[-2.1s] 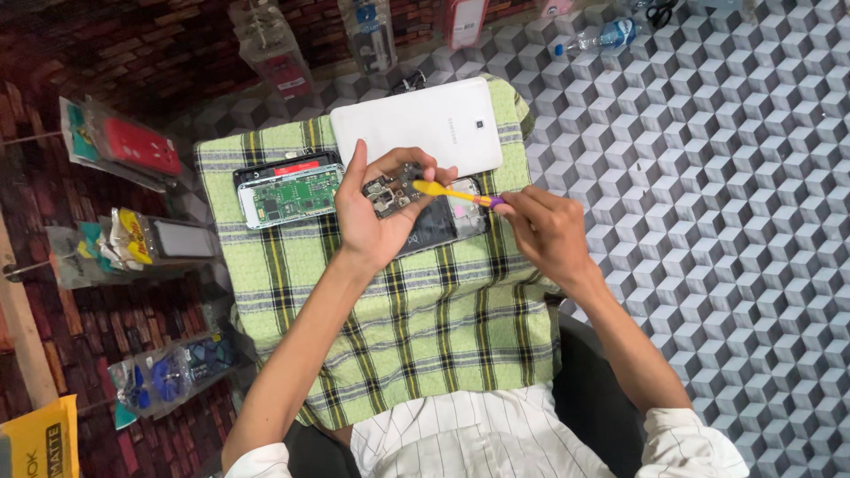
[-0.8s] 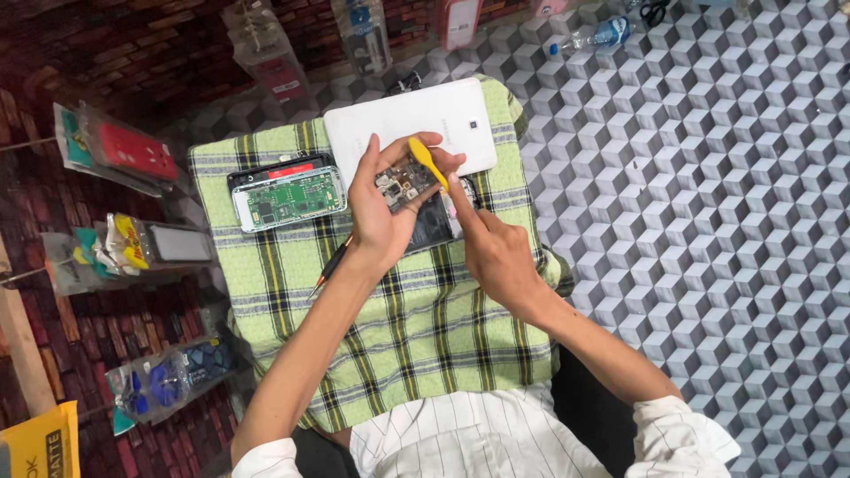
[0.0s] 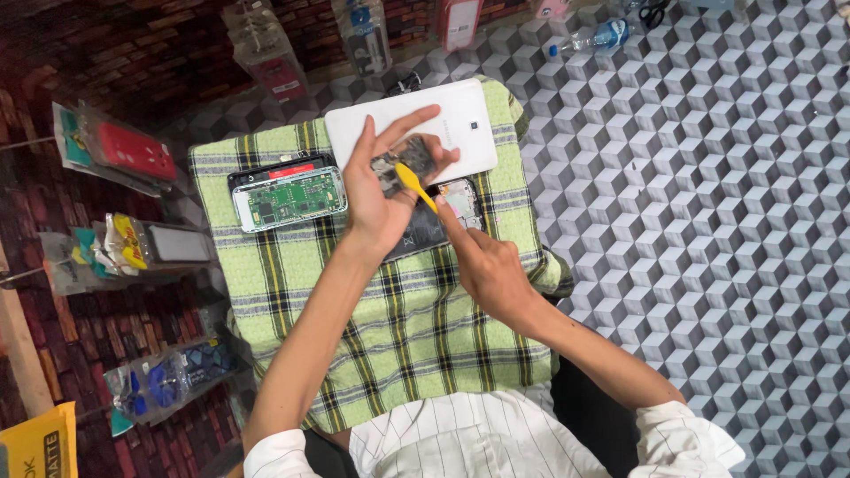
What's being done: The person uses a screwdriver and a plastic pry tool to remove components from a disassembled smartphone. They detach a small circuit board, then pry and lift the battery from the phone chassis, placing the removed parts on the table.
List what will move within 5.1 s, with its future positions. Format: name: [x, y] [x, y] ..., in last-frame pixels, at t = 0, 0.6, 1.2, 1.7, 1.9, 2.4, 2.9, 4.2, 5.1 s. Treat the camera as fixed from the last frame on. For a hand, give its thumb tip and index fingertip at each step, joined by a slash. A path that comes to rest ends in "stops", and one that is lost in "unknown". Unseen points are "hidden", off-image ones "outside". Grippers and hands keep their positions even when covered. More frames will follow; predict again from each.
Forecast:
yellow and purple toothbrush: [428, 200] [421, 195] [418, 208] [420, 213] [425, 216] [431, 205] [431, 216] [441, 207] [424, 219]
small dark circuit board: [402, 165] [425, 172] [410, 157] [411, 172] [413, 175] [420, 181] [401, 179] [394, 186] [406, 184]
left hand: [364, 115]/[438, 110] [372, 120]/[469, 144] [367, 115]/[445, 108] [380, 130]/[445, 136] [389, 139]/[448, 138] [394, 144]/[454, 148] [374, 142]/[432, 143] [363, 138]/[429, 150] [368, 136]/[442, 154]
right hand: [465, 248]/[444, 198] [461, 242]/[441, 196] [462, 253]/[438, 206] [465, 256]/[438, 211] [471, 259]/[442, 215] [473, 251]/[449, 205] [474, 260]/[450, 214] [478, 251]/[458, 206] [467, 262]/[441, 215]

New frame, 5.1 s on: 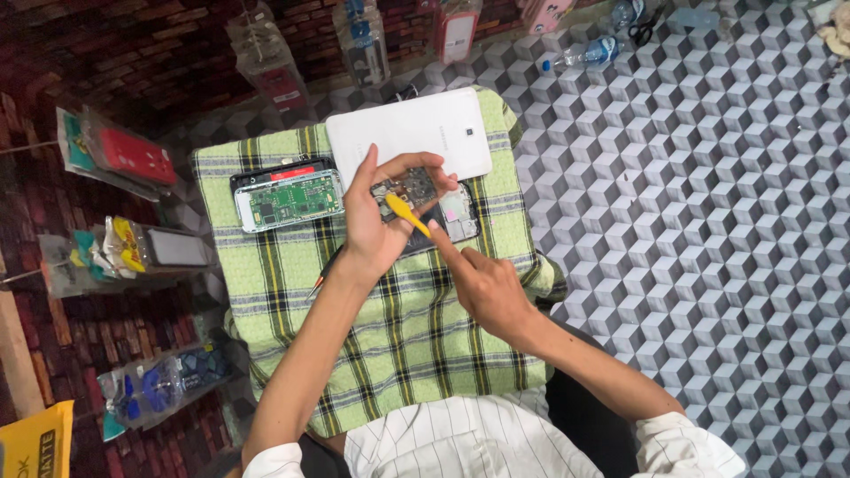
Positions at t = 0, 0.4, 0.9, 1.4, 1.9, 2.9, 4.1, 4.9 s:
yellow and purple toothbrush: [421, 226] [422, 226] [415, 230] [421, 231] [414, 231] [465, 215] [501, 223] [498, 226]
small dark circuit board: [404, 191] [404, 194] [401, 190] [404, 191] [411, 191] [411, 198] [436, 199] [384, 224]
left hand: [368, 144]/[438, 162] [365, 144]/[440, 166] [356, 142]/[436, 163] [359, 144]/[435, 166] [366, 150]/[435, 171] [405, 165]/[444, 178] [453, 218]/[444, 199] [406, 235]/[397, 226]
right hand: [463, 268]/[438, 222] [463, 268]/[437, 223] [459, 272]/[433, 227] [466, 271]/[437, 228] [461, 275]/[430, 229] [502, 259]/[482, 213] [528, 267]/[515, 219] [523, 263]/[507, 218]

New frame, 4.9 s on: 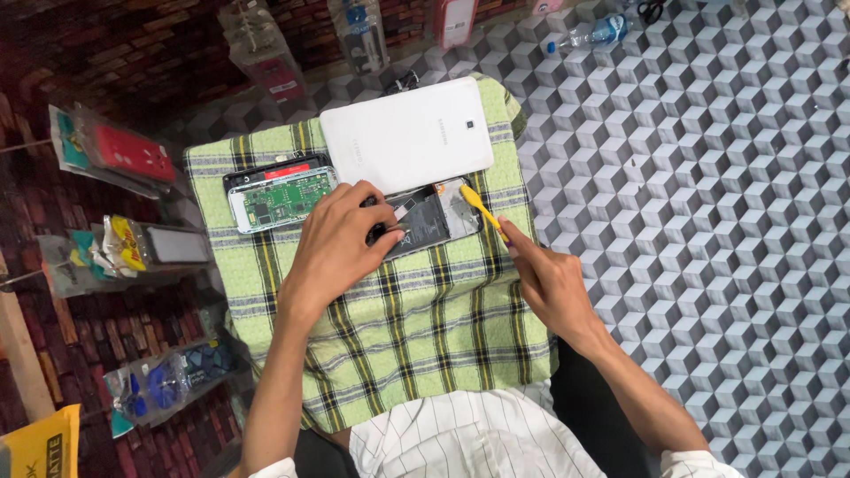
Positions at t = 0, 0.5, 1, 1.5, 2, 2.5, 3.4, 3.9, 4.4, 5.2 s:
yellow and purple toothbrush: [495, 223] [492, 221] [492, 220] [493, 222] [497, 219] [500, 218] [522, 207] [482, 294] [409, 288] [431, 238]
small dark circuit board: [376, 228] [277, 255] [293, 271] [291, 299] stops
phone chassis with black battery: [420, 220] [420, 220] [420, 220] [420, 220] [427, 214] [431, 215] [466, 202] [442, 157] [394, 149] [327, 158]
black and orange screwdriver: [332, 264] [332, 264] [332, 264] [332, 264] [332, 264] [332, 264] [332, 264] [332, 264] [399, 281] [415, 197]
white phone with green circuit board: [283, 200] [280, 207] [284, 213] [284, 224] stops
left hand: [400, 236]/[391, 227] [316, 243]/[312, 230] [313, 258]/[316, 245] [309, 248]/[300, 234] [439, 242]/[432, 197] [435, 245]/[423, 196] [467, 222]/[453, 172] [470, 175]/[421, 135] [440, 149]/[391, 114] [329, 151]/[318, 129]
right hand: [522, 260]/[505, 215] [519, 259]/[504, 215] [519, 258]/[503, 215] [519, 258]/[503, 215] [522, 257]/[507, 213] [524, 252]/[509, 213] [534, 235]/[531, 203] [451, 321]/[474, 289] [443, 284]/[425, 274] [431, 203]/[443, 191]

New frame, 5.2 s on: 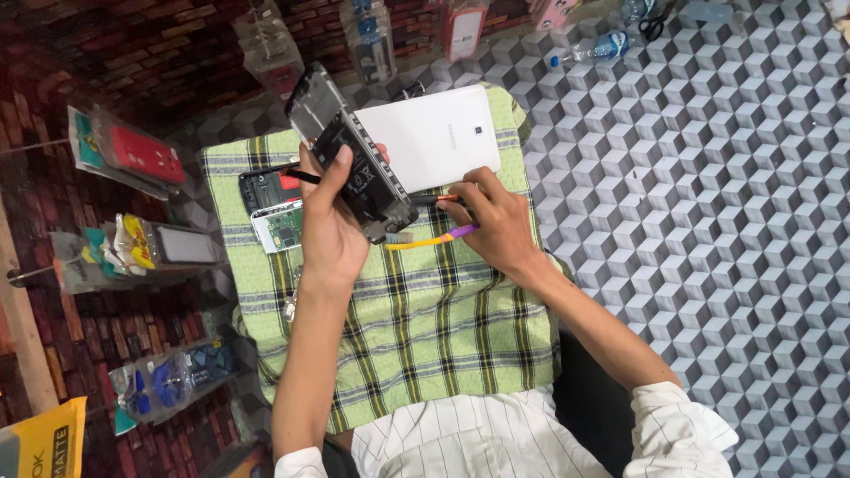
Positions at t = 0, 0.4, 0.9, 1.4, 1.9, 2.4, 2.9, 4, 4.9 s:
yellow and purple toothbrush: [441, 239] [467, 252] [474, 242] [514, 203] [478, 168] [480, 156] [453, 163] [464, 203] [488, 272]
phone chassis with black battery: [352, 154] [389, 188] [419, 223] [423, 211] [423, 207] [423, 210] [425, 209] [420, 209] [416, 207]
black and orange screwdriver: [428, 198] [451, 208] [455, 204] stops
left hand: [347, 150]/[337, 129] [374, 190]/[367, 163] [422, 257]/[395, 184] [439, 226]/[419, 173] [436, 220]/[405, 165] [432, 223]/[397, 170] [435, 221]/[399, 167] [433, 219]/[395, 167] [428, 217]/[401, 168]
right hand: [442, 205]/[454, 193] [461, 216]/[462, 202] [468, 221]/[467, 196] [501, 222]/[516, 210] [500, 175]/[498, 170] [505, 155]/[512, 149] [479, 163]/[478, 159] [484, 246]/[480, 201] [504, 300]/[496, 268]

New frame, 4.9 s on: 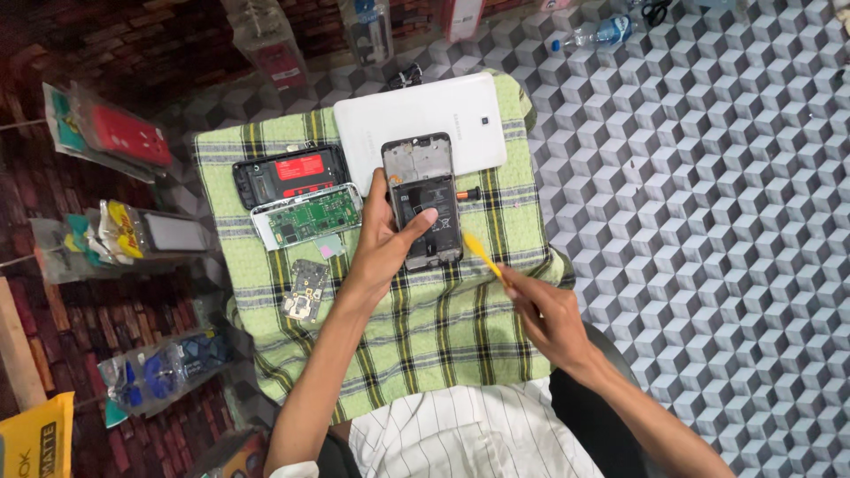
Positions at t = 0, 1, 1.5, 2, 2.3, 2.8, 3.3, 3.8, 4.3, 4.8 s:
yellow and purple toothbrush: [494, 268] [492, 261] [483, 258] [447, 270] [473, 264] [427, 269] [417, 264] [410, 208] [481, 162] [457, 193]
left hand: [435, 213]/[407, 160] [435, 216]/[395, 160] [437, 215]/[394, 160] [435, 214]/[396, 161] [437, 212]/[398, 160] [425, 196]/[415, 167] [389, 184]/[409, 166] [361, 182]/[387, 170] [398, 187]/[389, 173] [430, 221]/[420, 174]
right hand: [509, 297]/[503, 265] [536, 270]/[499, 250] [533, 267]/[493, 248] [495, 278]/[459, 261] [510, 278]/[487, 256] [476, 314]/[441, 271] [465, 311]/[433, 266] [452, 261]/[426, 204] [518, 188]/[494, 152] [493, 214]/[465, 183]

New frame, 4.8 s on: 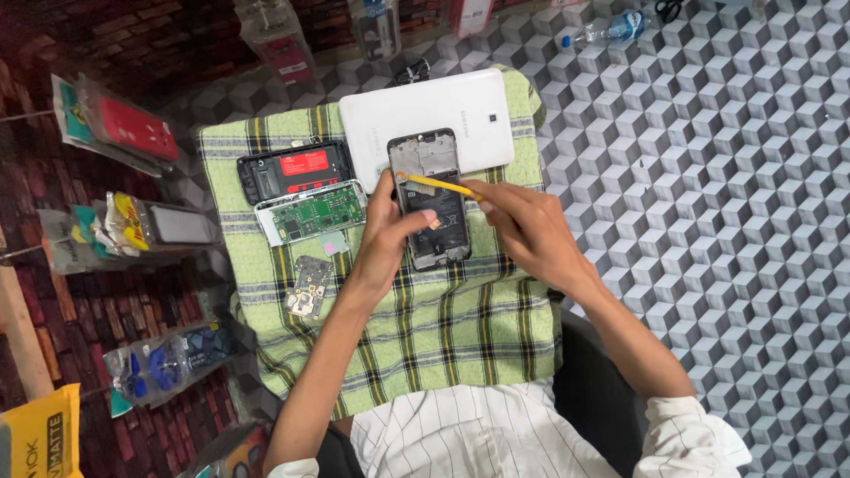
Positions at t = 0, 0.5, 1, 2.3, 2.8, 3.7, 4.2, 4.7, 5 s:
yellow and purple toothbrush: [458, 189] [477, 212] [477, 224] [477, 219] [477, 227] [464, 236] [467, 225] [473, 225] [471, 232]
left hand: [431, 217]/[422, 169] [431, 209]/[416, 161] [432, 210]/[415, 160] [430, 210]/[410, 157] [429, 210]/[406, 158] [424, 203]/[407, 163] stops
right hand: [494, 210]/[467, 179] [513, 232]/[487, 202] [517, 241]/[483, 213] [513, 240]/[485, 215] [512, 243]/[484, 219] [505, 244]/[474, 221] [507, 239]/[477, 213] [510, 240]/[482, 214] [514, 238]/[484, 215]

